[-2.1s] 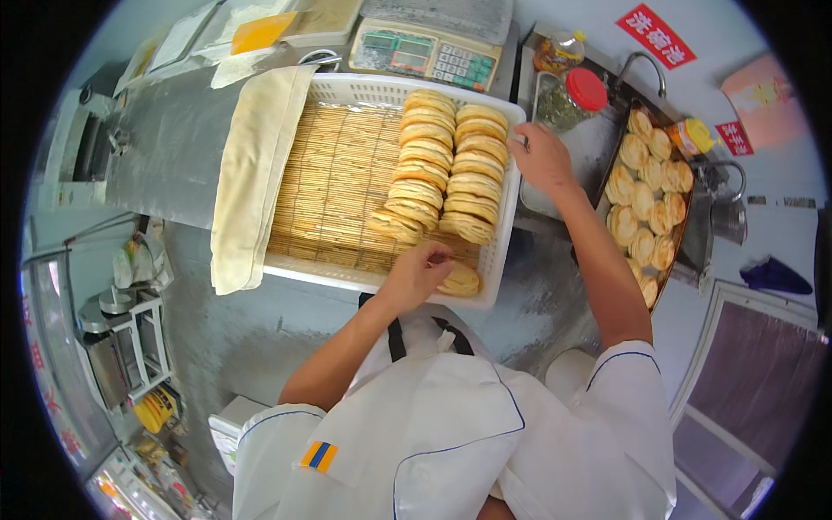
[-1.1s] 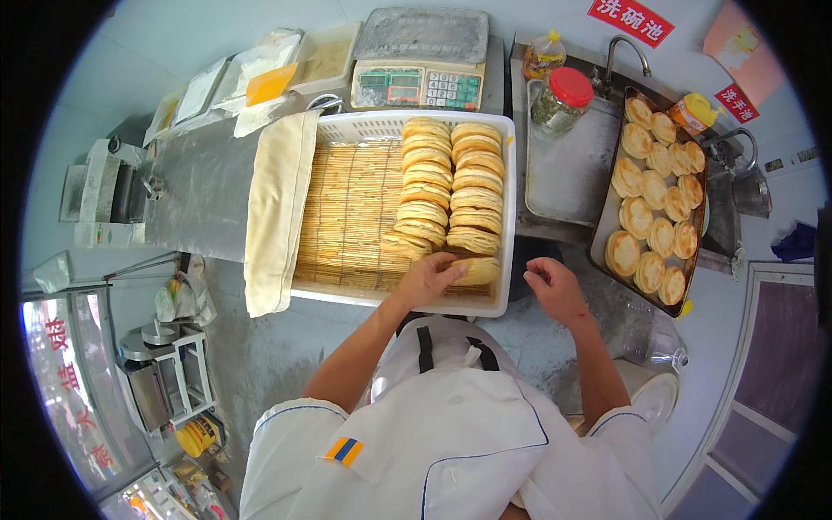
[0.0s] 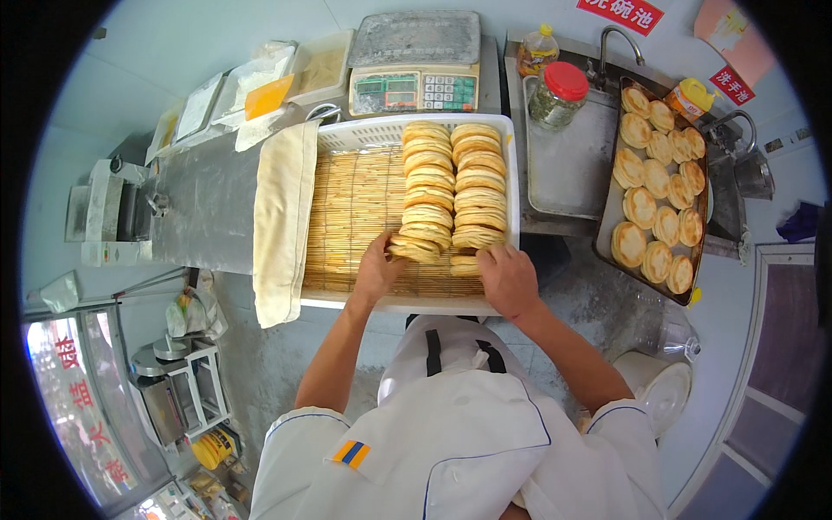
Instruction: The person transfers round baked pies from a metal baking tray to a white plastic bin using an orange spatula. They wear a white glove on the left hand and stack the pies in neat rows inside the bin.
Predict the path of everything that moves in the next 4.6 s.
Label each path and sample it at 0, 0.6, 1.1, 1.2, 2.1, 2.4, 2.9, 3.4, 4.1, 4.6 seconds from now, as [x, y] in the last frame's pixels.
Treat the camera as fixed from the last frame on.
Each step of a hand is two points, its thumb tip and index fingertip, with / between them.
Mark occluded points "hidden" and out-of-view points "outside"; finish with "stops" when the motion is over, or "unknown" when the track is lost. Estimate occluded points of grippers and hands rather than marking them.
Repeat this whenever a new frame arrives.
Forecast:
small bunch of baked pies: [415, 247] [433, 252] [426, 252] stops
left hand: [406, 258]/[395, 235] [425, 267]/[411, 233] [402, 271]/[388, 229] [412, 278]/[411, 237] [547, 515]/outside outside outside outside outside outside
right hand: [484, 268]/[483, 258] [499, 272]/[500, 254] [515, 303]/[537, 287] [529, 319]/[537, 316] outside outside outside unknown

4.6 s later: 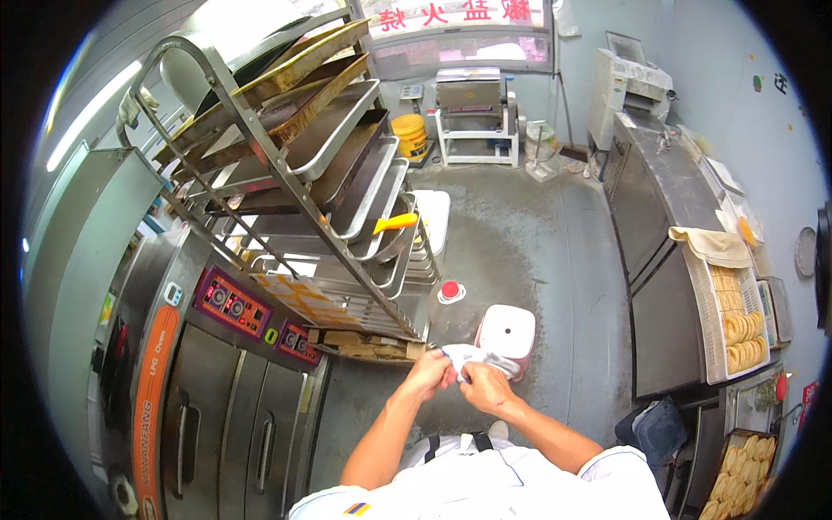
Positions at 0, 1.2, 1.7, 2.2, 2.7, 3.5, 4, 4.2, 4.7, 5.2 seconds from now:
orange-handled spatula: [391, 224] [391, 224] [391, 224] [391, 224] [414, 224] [692, 502] outside outside outside outside
left hand: [454, 356]/[460, 361] [482, 301]/[499, 303] [449, 291]/[467, 288] [368, 333]/[379, 334] [383, 386]/[394, 393] [664, 420]/[668, 420] [711, 471]/[720, 470] [703, 494]/[714, 491] [711, 477]/[721, 472] outside/[704, 518]
right hand: [464, 383]/[468, 381] [452, 364]/[461, 361] [426, 364]/[436, 361] [421, 225]/[444, 224] [446, 230]/[449, 227] outside outside outside unknown

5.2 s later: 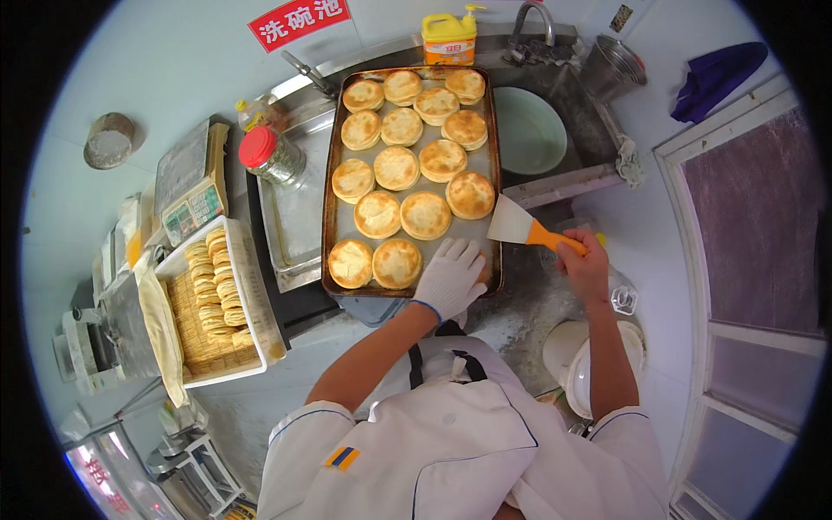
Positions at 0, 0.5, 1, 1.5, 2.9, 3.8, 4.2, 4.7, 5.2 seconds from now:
orange-handled spatula: [536, 233] [502, 258] [486, 232] [467, 238] [270, 215] [181, 246] [197, 234] [202, 243] [208, 249]
stack of baked pies: [471, 195] [475, 195] [478, 196] [424, 208] [226, 220] [194, 269] stops
left hand: [483, 286]/[480, 261] [472, 203]/[476, 188] [472, 194]/[475, 184] [420, 214]/[425, 193] [208, 231]/[228, 221] [204, 281]/[183, 265] stops
right hand: [561, 244]/[562, 235] [518, 279]/[521, 274] [502, 257]/[501, 250] [495, 256]/[490, 249] [308, 218]/[307, 201] [197, 240]/[193, 229] [211, 231]/[214, 219] [216, 241]/[220, 230] [223, 247]/[227, 236]

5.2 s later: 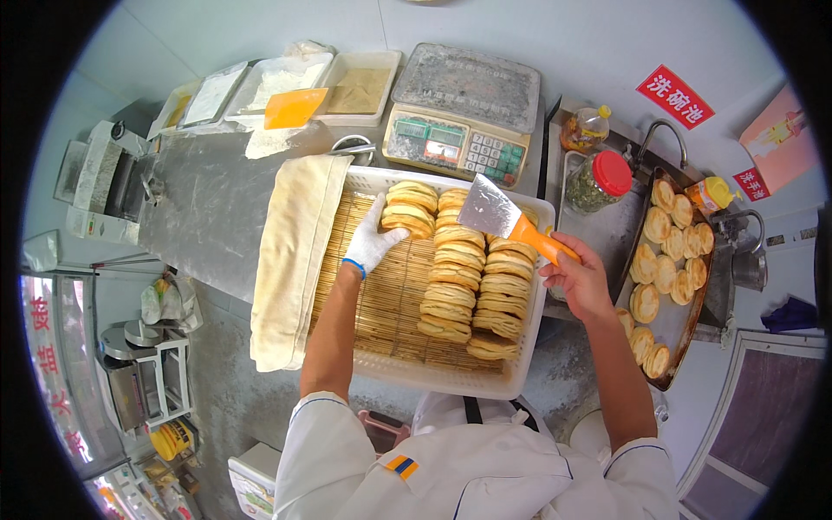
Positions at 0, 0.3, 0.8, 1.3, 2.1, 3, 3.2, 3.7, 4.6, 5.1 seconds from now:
orange-handled spatula: [521, 229] [526, 231] [544, 244] [549, 248] [546, 249] [546, 249] [549, 248] [672, 339] [681, 298] [674, 332]
stack of baked pies: [681, 287] [681, 287] [681, 287] [681, 287] [681, 287] [681, 287] [681, 287] [681, 287] [680, 278] [662, 273]
left hand: [406, 232]/[381, 194] [407, 238]/[376, 197] [395, 225]/[376, 201] [400, 234]/[375, 204] [401, 235]/[374, 207] [395, 237]/[368, 212] [387, 238]/[357, 213] [586, 323]/[594, 285] [684, 297]/[687, 266] [669, 275]/[662, 243]
right hand: [560, 251]/[552, 234] [565, 255]/[555, 238] [583, 269]/[570, 254] [587, 274]/[575, 258] [585, 275]/[574, 259] [584, 275]/[572, 259] [587, 277]/[575, 260] [680, 367]/[675, 357] [692, 319]/[686, 312] [688, 342]/[680, 337]

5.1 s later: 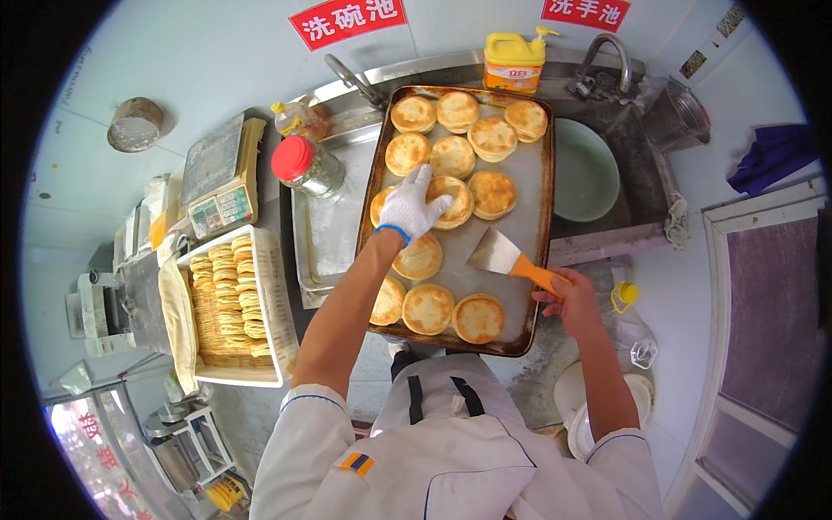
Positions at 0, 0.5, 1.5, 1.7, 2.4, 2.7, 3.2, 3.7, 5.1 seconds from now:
orange-handled spatula: [521, 266] [482, 231] [216, 325] [219, 327] [217, 321] [219, 328] [229, 320] [527, 267] [494, 203]
stack of baked pies: [447, 203] [452, 206] [192, 315] [203, 315] [205, 303] stops
stack of baked pies: [491, 194] [491, 194] [491, 194] [491, 194] [491, 194] [491, 194] [491, 194] [491, 194] [452, 161]
left hand: [450, 201]/[428, 168] [462, 200]/[443, 187] [189, 299]/[202, 296] [205, 296]/[218, 297] [203, 290]/[219, 291] [200, 292]/[212, 282] [193, 312]/[197, 303] [336, 293]/[329, 250] [476, 161]/[446, 130]
right hand: [553, 273]/[546, 267] [514, 241]/[508, 235] [226, 315]/[228, 317] [226, 316]/[230, 321] [224, 306]/[230, 315] [224, 318]/[233, 322] [245, 323]/[250, 315] [550, 296]/[548, 285] [521, 216]/[516, 212]

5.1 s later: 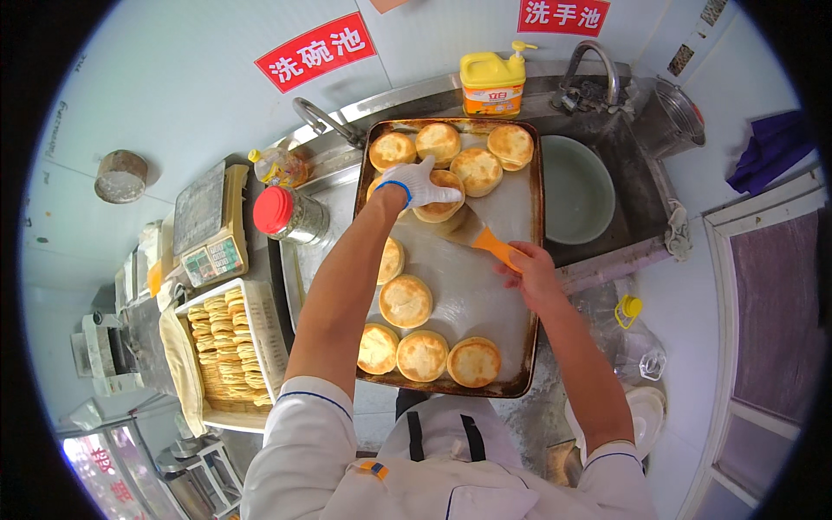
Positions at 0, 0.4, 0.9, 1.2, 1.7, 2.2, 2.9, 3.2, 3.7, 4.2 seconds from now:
orange-handled spatula: [484, 239] [479, 240] [297, 343] [229, 400] [236, 397] [232, 400] [232, 406] [232, 406] [235, 410] [229, 407]
stack of baked pies: [437, 198] [445, 215] [250, 330] [204, 385] [222, 380] [220, 375] [229, 371] stops
left hand: [460, 197]/[428, 164] [467, 204]/[436, 173] [240, 326]/[234, 289] [199, 376]/[203, 359] [219, 363]/[229, 356] [209, 361]/[225, 356] [230, 381]/[219, 357] [219, 375]/[221, 362] [224, 373]/[218, 360] [215, 376]/[220, 367]
right hand: [512, 251]/[507, 245] [511, 257]/[507, 247] [329, 354]/[326, 341] [244, 398]/[243, 399] [246, 394]/[246, 395] [240, 394]/[243, 399] [237, 403]/[244, 405] stops

